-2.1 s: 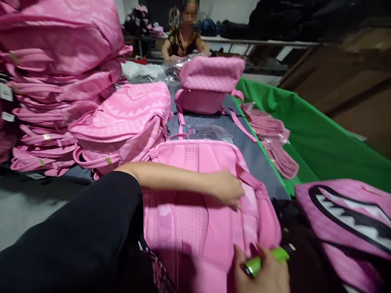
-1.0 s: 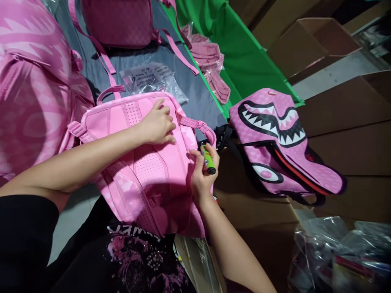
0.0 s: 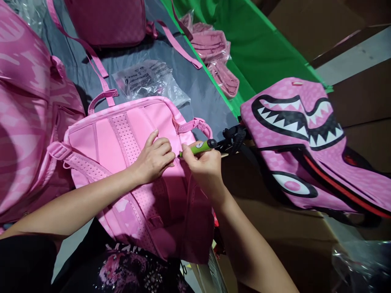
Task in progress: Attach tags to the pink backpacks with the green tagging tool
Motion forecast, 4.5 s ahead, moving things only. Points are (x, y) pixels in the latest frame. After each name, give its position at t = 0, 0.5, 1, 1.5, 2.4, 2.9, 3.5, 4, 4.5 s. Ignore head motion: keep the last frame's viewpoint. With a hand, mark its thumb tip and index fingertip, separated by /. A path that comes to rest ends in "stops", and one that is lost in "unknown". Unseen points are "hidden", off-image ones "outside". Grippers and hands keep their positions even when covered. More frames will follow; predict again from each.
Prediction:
green pen-shaped tool: (198, 148) (201, 148) (200, 147) (212, 182) (167, 217) (164, 230) (166, 212) (160, 187) (154, 186)
pink backpack: (141, 175) (140, 174) (140, 172) (140, 187) (156, 246) (155, 240) (161, 222) (155, 215) (149, 213)
left hand: (176, 161)/(171, 160) (176, 161)/(171, 159) (176, 161)/(171, 159) (171, 156)/(162, 145) (132, 212)/(126, 196) (137, 180)/(149, 156) (145, 177)/(158, 149) (143, 170)/(155, 145) (141, 163)/(155, 143)
right hand: (182, 146)/(188, 159) (183, 144)/(190, 159) (183, 144)/(194, 160) (195, 170)/(199, 150) (153, 202)/(146, 194) (153, 212)/(144, 209) (154, 212)/(152, 191) (151, 194)/(149, 187) (148, 189)/(143, 184)

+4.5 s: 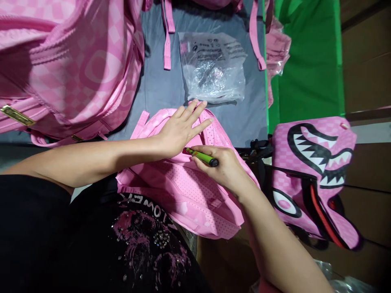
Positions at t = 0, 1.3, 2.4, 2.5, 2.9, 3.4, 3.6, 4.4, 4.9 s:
green pen-shaped tool: (202, 157) (199, 155) (193, 161) (192, 157) (173, 151) (178, 151) (179, 149) (219, 101) (206, 80)
pink backpack: (183, 177) (182, 175) (198, 184) (197, 182) (191, 174) (193, 174) (192, 173) (186, 168) (185, 148)
left hand: (188, 134)/(211, 120) (186, 135)/(210, 120) (152, 138)/(177, 93) (152, 138)/(175, 92) (152, 134)/(175, 98) (153, 134)/(175, 100) (153, 133)/(174, 100) (154, 130)/(173, 100) (156, 126)/(172, 108)
right hand: (196, 158)/(189, 152) (191, 154)/(188, 154) (185, 156)/(180, 153) (180, 155)/(176, 151) (166, 151)/(163, 146) (168, 147)/(165, 146) (169, 145)/(166, 145) (224, 102)/(219, 96) (203, 68)/(209, 67)

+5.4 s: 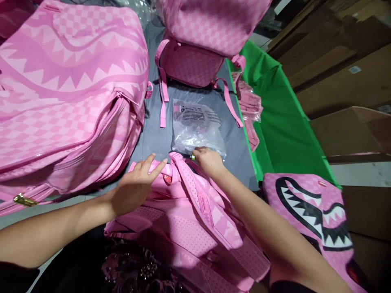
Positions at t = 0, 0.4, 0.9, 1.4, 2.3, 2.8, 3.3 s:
green pen-shaped tool: (194, 156) (225, 209) (209, 214) (160, 199) (143, 193) (145, 188) (136, 198)
pink backpack: (180, 221) (176, 259) (167, 290) (166, 260) (173, 256) (167, 256) (173, 245)
black and pink tag: hidden (196, 204) (181, 200) hidden hidden hidden hidden
left hand: (146, 182)/(164, 161) (155, 189)/(167, 165) (154, 214)/(155, 201) (142, 209)/(139, 196) (137, 204)/(129, 178) (138, 208)/(128, 178) (137, 216)/(127, 179)
right hand: (197, 162)/(197, 164) (203, 205)/(205, 195) (190, 209)/(187, 208) (164, 198)/(162, 201) (146, 195)/(142, 196) (141, 195)/(144, 193) (143, 201)/(143, 200)

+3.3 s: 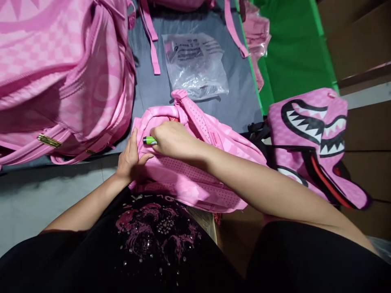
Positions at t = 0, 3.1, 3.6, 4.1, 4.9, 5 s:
green pen-shaped tool: (150, 141) (198, 96) (207, 103) (252, 166) (208, 158) (223, 165)
pink backpack: (192, 159) outside stops
pink backpack: (61, 65) (38, 57) hidden (183, 155) (168, 140) (168, 139)
clear plastic bag of tags: (195, 66) (207, 66) (231, 52) stops
left hand: (154, 157)/(136, 127) (100, 86)/(66, 49) unknown
right hand: (156, 141)/(156, 142) (205, 104)/(195, 101) (192, 102)/(188, 94) (231, 159)/(229, 158) (205, 156)/(204, 145) (216, 163)/(219, 153)

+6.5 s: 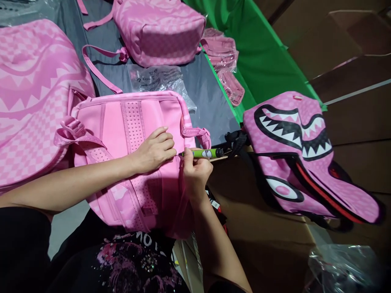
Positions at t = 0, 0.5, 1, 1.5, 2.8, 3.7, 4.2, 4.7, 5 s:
green pen-shaped tool: (202, 153) (202, 150) (204, 185) hidden (178, 175) (162, 161) (164, 161) (159, 160) (162, 162)
pink backpack: (134, 161) (137, 162) (137, 171) (128, 247) (150, 198) (144, 193) (144, 190) (141, 191) (142, 193)
left hand: (176, 155)/(170, 154) (177, 153)/(171, 153) (173, 156)/(171, 152) (165, 251)/(142, 227) (153, 145)/(168, 121) (144, 141)/(156, 113) (144, 140)/(155, 115) (143, 138)/(154, 114) (143, 137)/(154, 115)
right hand: (187, 149)/(183, 154) (186, 145)/(186, 161) (195, 168)/(203, 151) unknown

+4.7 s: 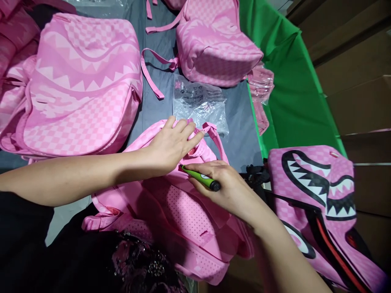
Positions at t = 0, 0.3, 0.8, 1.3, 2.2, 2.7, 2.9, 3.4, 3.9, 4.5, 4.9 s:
green pen-shaped tool: (200, 177) (203, 180) (201, 179) (205, 183) (177, 219) (172, 211) (166, 206) (157, 180) (155, 177) (146, 170) (146, 169)
pink backpack: (174, 199) (174, 202) (172, 203) (173, 206) (188, 224) (187, 226) (183, 221) (174, 207) (169, 205) (164, 201) (164, 200)
left hand: (187, 150)/(203, 132) (187, 149)/(203, 132) (187, 150)/(204, 133) (186, 151)/(204, 133) (145, 171)/(186, 133) (133, 170)/(167, 131) (131, 162)/(163, 128) (130, 155)/(155, 123) (134, 156)/(156, 124) (130, 153)/(155, 125) (129, 154)/(154, 126)
right hand: (191, 178)/(183, 172) (190, 178)/(183, 173) (190, 177)/(185, 171) (191, 179)/(186, 173) (170, 213)/(166, 203) (161, 208)/(157, 196) (155, 203)/(153, 193) (148, 179)/(145, 175) (143, 179)/(141, 169) (138, 173)/(133, 166) (140, 172)/(134, 167)

